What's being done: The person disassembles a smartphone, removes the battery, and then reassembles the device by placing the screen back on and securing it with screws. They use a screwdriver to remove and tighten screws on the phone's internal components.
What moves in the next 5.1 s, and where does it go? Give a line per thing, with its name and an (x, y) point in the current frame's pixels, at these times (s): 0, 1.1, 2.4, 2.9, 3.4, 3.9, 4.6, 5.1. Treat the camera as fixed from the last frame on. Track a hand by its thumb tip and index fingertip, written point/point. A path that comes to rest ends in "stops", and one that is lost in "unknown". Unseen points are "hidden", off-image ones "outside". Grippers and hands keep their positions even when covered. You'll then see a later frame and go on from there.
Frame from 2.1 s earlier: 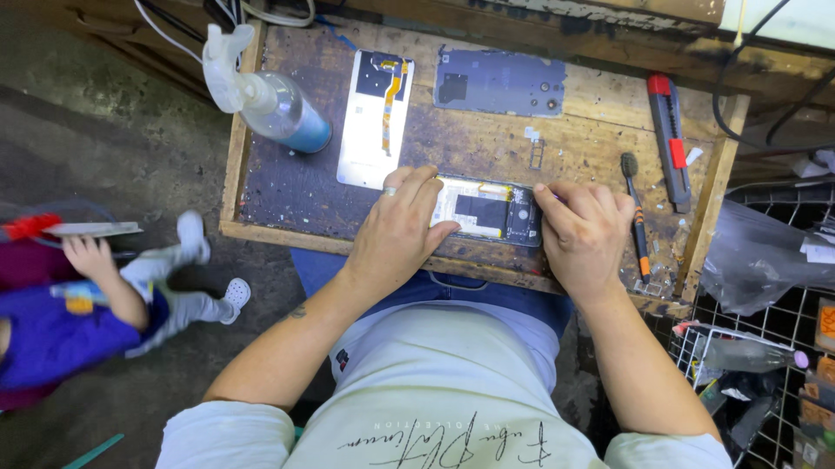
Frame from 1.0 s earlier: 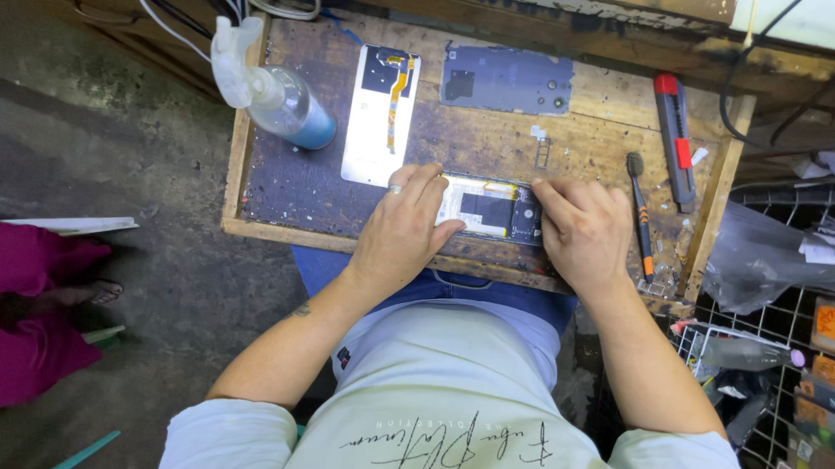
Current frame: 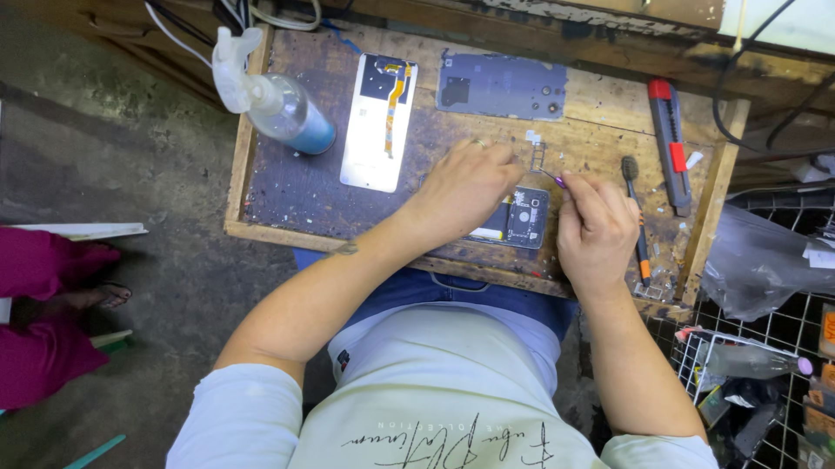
purple-handled pry tool: (558, 181) (553, 190) hidden hidden hidden hidden (540, 182) (542, 188)
left hand: (504, 184)/(505, 184) (406, 199)/(401, 186) (435, 234)/(422, 191) (437, 233)/(424, 191) (436, 233)/(423, 191) (435, 235)/(422, 191) (445, 179)/(444, 179) (457, 178)/(457, 175)
right hand: (565, 191)/(565, 175) (561, 201)/(560, 184) (505, 199)/(493, 176) (493, 198)/(482, 176) (482, 196)/(469, 173) (490, 195)/(479, 174) (549, 194)/(547, 177) (551, 203)/(548, 183)

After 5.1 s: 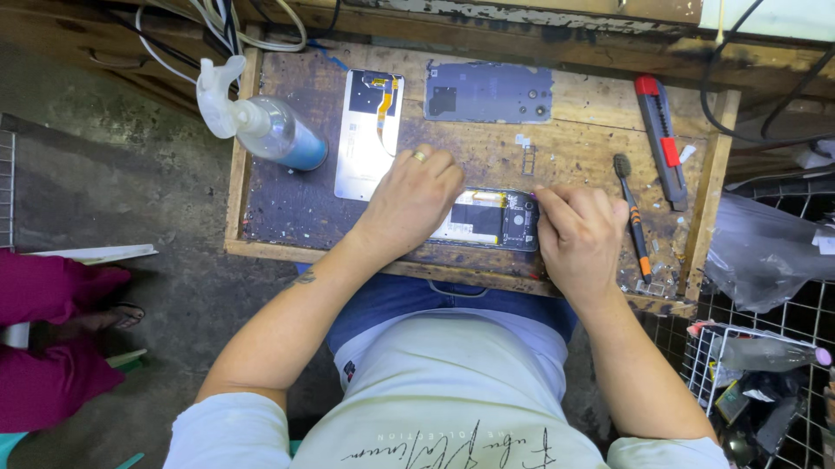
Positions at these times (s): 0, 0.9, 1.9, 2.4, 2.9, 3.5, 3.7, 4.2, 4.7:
purple-handled pry tool: (534, 194) (561, 199) (610, 209) (570, 227) (530, 245) (508, 247) (487, 244) (478, 241) (609, 220)
left hand: (448, 189)/(448, 186) (407, 230)/(404, 208) (427, 246)/(413, 207) (446, 252)/(451, 228) (433, 253)/(430, 223) (428, 253)/(420, 226) stops
right hand: (544, 209)/(539, 190) (572, 210)/(568, 198) (612, 221)/(616, 209) (591, 238)/(584, 216) (526, 265)/(509, 241) (508, 262)/(487, 242) (490, 261)/(471, 239) (478, 260)/(458, 239) (617, 232)/(617, 222)

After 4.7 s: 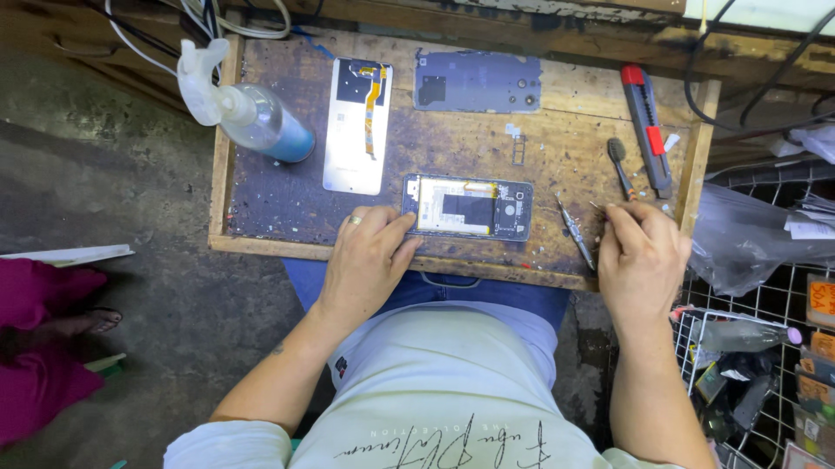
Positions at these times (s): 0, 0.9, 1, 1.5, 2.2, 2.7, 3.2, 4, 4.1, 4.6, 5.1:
purple-handled pry tool: (603, 210) (642, 239) (647, 243) (682, 268) stops
silver precision screwdriver: (575, 233) (641, 226) (624, 223) (622, 225) (598, 222) (598, 222) (598, 224) (581, 218) (566, 217) (550, 213) hidden
left hand: (418, 244)/(413, 218) (425, 214)/(424, 198) (437, 187)/(437, 175) (457, 148)/(453, 151) (494, 221)/(492, 227) (497, 221)/(492, 224) (499, 220)/(496, 219) (499, 219)/(499, 215) (493, 220)/(503, 212) (476, 224)/(501, 207) (453, 228)/(450, 196)
right hand: (611, 222)/(611, 212) (614, 225)/(627, 201) (596, 217)/(607, 197) (598, 223)/(624, 199) (572, 224)/(632, 204) (571, 225)/(631, 203) (570, 225)/(629, 202) (548, 220)/(600, 190) (538, 218)/(579, 189) (524, 210)/(550, 191) (509, 213)/(540, 225)

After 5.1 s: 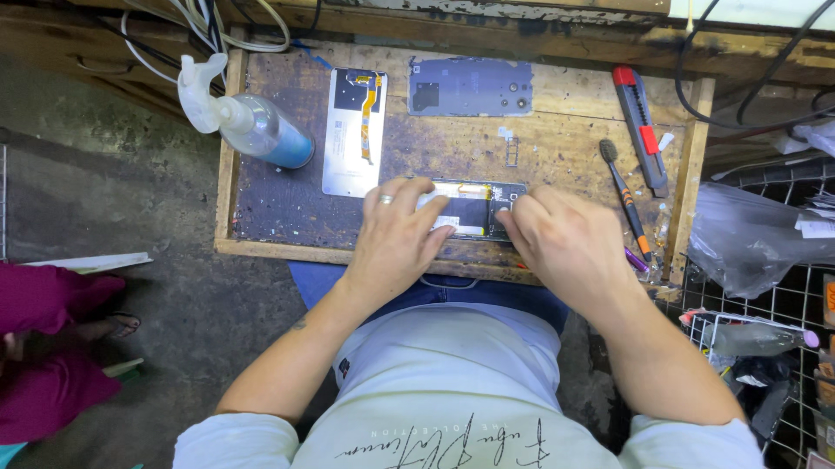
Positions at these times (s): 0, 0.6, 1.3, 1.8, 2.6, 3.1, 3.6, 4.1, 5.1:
silver precision screwdriver: hidden hidden hidden (556, 199) (608, 198) (564, 204) (561, 209) (560, 209) (518, 237)
left hand: (448, 233)/(445, 202) (436, 237)/(428, 200) (434, 241)/(426, 205) (425, 185)/(428, 173) (441, 158)/(440, 156) (495, 215)/(489, 207) (498, 220)/(497, 199) (495, 223)/(495, 209) (477, 246)/(497, 220)
right hand: (501, 216)/(531, 227) (508, 224)/(502, 215) (510, 213)/(516, 210) (552, 207)/(562, 189) (585, 204)/(641, 187) (547, 214)/(604, 186) (542, 220)/(600, 184) (540, 220)/(595, 181) (512, 241)/(524, 221)

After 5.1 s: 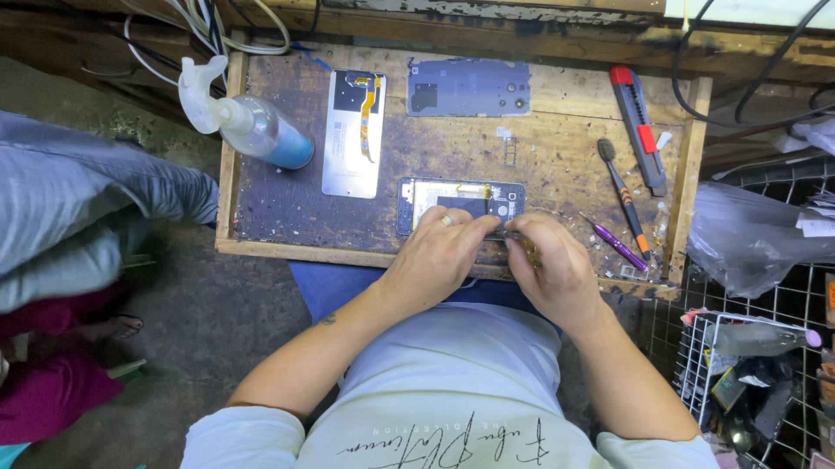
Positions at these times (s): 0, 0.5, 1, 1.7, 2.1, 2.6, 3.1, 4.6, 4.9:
silver precision screwdriver: (514, 236) (516, 233) (520, 237) (504, 240) hidden hidden hidden (600, 205) (585, 206)
left hand: (474, 244)/(493, 219) (447, 243)/(452, 218) (452, 249)/(454, 220) (449, 251)/(450, 220) (446, 249)/(444, 214) (445, 248)/(444, 212) (444, 246)/(444, 212) (478, 169)/(470, 169) (498, 201)/(501, 206)
right hand: (508, 240)/(520, 219) (517, 238)/(528, 218) (517, 243)/(530, 224) (516, 255)/(515, 240) (503, 243)/(530, 248) (505, 251)/(513, 242) (510, 249)/(511, 239) (582, 211)/(647, 196) (566, 213)/(629, 191)

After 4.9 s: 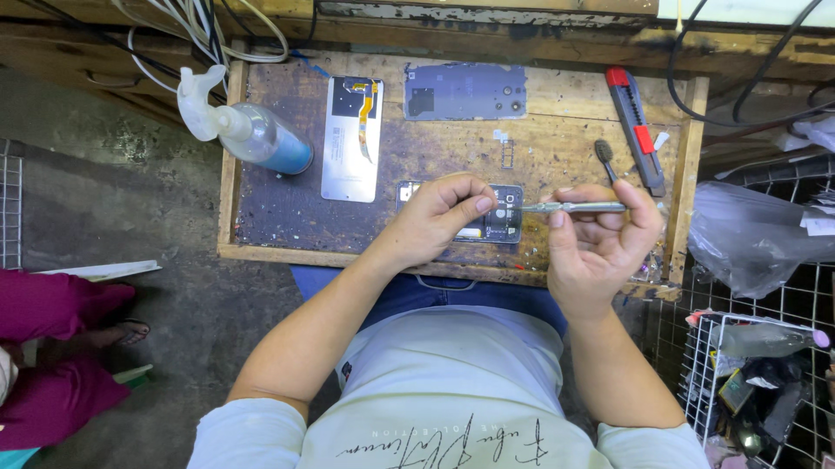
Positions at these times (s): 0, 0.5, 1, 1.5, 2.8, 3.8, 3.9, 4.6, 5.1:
silver precision screwdriver: (575, 207) (576, 209) (580, 213) (572, 201) hidden (563, 206) (566, 204) (561, 204) (557, 205)
left hand: (491, 204)/(494, 209) (496, 208)/(494, 210) (501, 210)/(498, 209) (505, 208)/(500, 203) (469, 243)/(483, 208) (487, 397)/(489, 398) (488, 374)/(507, 386) (420, 238)/(419, 212) (419, 238)/(416, 212)
right hand: (558, 215)/(619, 192) (559, 217)/(619, 194) (562, 220)/(623, 197) (555, 211)/(609, 183) (513, 193)/(535, 187) (558, 205)/(578, 200) (559, 202)/(579, 200) (557, 203)/(573, 199) (553, 203)/(569, 199)

